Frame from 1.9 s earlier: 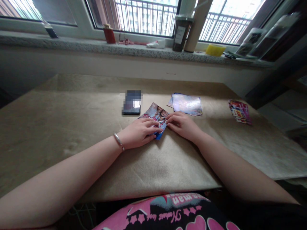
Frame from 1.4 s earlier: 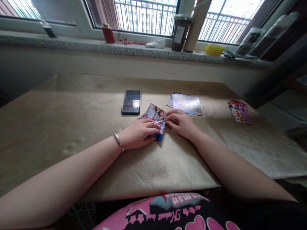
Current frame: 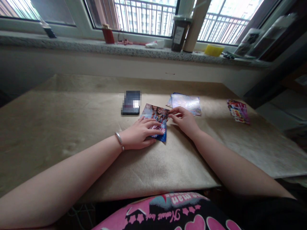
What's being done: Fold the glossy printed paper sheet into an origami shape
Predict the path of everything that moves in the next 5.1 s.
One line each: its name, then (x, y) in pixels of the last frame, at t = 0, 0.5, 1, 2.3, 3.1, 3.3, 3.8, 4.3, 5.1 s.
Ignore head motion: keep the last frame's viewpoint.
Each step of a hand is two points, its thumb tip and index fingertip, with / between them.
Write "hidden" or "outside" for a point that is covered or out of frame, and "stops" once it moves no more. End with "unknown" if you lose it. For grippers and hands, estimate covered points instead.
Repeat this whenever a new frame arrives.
left hand: (155, 140)/(165, 134) (155, 140)/(165, 134) (155, 140)/(164, 134) (153, 133)/(159, 114) (154, 128)/(157, 117) (154, 127)/(157, 120) (155, 124)/(154, 124) (154, 124)/(155, 123) (155, 121)/(153, 122)
right hand: (169, 115)/(169, 113) (168, 115)/(171, 113) (167, 118)/(172, 119) (167, 123)/(167, 123) (165, 126)/(164, 126) (165, 126)/(162, 127) (163, 128)/(160, 124) (164, 125)/(163, 124) (167, 123)/(163, 122)

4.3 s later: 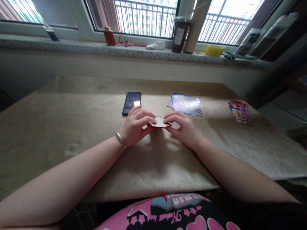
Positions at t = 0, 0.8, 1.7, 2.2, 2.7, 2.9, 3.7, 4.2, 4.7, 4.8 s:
left hand: (155, 125)/(156, 124) (156, 122)/(154, 123) (156, 123)/(153, 124) (156, 123)/(151, 126) (158, 127)/(155, 129) stops
right hand: (165, 126)/(164, 125) (168, 124)/(163, 122) (168, 123)/(166, 124) (169, 123)/(167, 122) (164, 128)/(162, 130) (166, 127)/(164, 127) (163, 129)/(160, 130) (166, 127)/(164, 130) (168, 126)/(166, 127) (168, 126)/(166, 127)

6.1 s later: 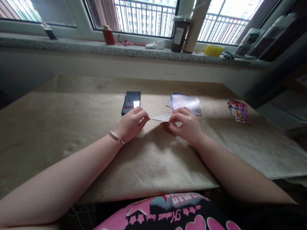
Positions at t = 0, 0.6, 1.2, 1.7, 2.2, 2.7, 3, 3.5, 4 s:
glossy printed origami paper sheet: (163, 118) (159, 119) (158, 118) (160, 113) (161, 115) (156, 120) stops
left hand: (148, 118)/(147, 119) (148, 116)/(148, 116) (148, 118)/(151, 114) (151, 121)/(154, 120) (152, 128)/(158, 126) (146, 118)/(148, 117) (147, 120)/(144, 122) (155, 135)/(161, 129) (156, 139)/(163, 132)
right hand: (172, 122)/(171, 123) (167, 126)/(167, 128) (169, 121)/(167, 121) (168, 121)/(166, 118) (168, 123)/(166, 124) (168, 129)/(165, 131) (169, 130)/(167, 132) (171, 130)/(169, 131) (168, 127)/(166, 127)

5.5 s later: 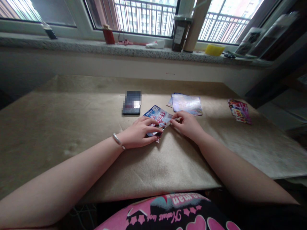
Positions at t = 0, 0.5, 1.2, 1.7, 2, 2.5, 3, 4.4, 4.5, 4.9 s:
left hand: (158, 139)/(163, 133) (159, 141)/(164, 131) (160, 140)/(160, 126) (159, 138)/(161, 121) (159, 141)/(161, 119) (158, 134)/(161, 113) (159, 132)/(162, 111) (157, 140)/(164, 130) (157, 139)/(163, 130) (157, 139)/(160, 126)

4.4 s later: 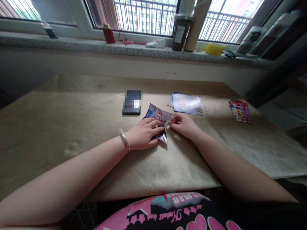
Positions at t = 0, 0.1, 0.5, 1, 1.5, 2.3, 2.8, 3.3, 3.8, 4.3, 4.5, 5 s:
left hand: (158, 139)/(165, 130) (158, 139)/(164, 130) (158, 139)/(161, 126) (159, 132)/(160, 109) (158, 126)/(161, 115) (160, 123)/(162, 116) (159, 121)/(159, 121) (159, 122)/(158, 120) (158, 122)/(158, 122) (158, 120)/(156, 121) (158, 121)/(156, 121) (160, 123)/(160, 121)

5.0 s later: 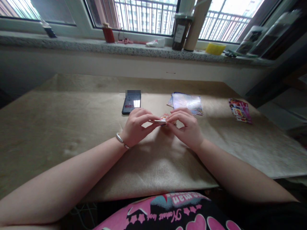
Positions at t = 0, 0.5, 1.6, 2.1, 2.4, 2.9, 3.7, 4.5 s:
left hand: (159, 123)/(159, 121) (160, 125)/(160, 125) (159, 125)/(155, 128) (159, 126)/(157, 127) (159, 126)/(156, 128) (159, 126)/(155, 128) (154, 120)/(155, 120) (150, 123)/(157, 125)
right hand: (168, 122)/(168, 125) (165, 125)/(163, 128) (168, 124)/(166, 125) (164, 125)/(163, 127) (165, 125)/(164, 127) (167, 124)/(166, 126) (169, 123)/(169, 125) (168, 123)/(168, 112)

